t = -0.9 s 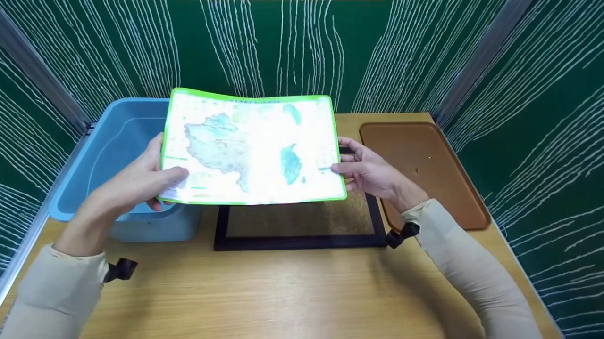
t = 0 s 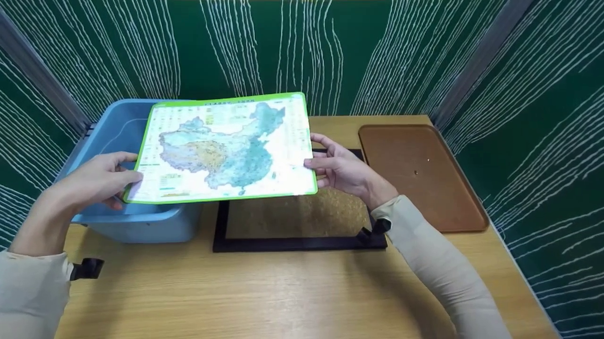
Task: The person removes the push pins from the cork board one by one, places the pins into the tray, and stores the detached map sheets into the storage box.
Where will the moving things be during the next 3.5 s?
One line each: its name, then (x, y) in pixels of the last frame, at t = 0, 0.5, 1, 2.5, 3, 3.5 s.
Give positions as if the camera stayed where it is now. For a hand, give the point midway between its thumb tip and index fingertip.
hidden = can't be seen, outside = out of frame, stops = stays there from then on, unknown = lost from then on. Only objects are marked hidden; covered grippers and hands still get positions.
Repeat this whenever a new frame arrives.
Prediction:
green-bordered map sheet: (226, 150) (223, 152) (222, 153) (196, 156) (188, 158) (174, 165)
left hand: (156, 165) (147, 178) (163, 208) (164, 218) stops
right hand: (316, 147) (311, 147) (305, 146) (257, 142) (235, 145) (215, 148)

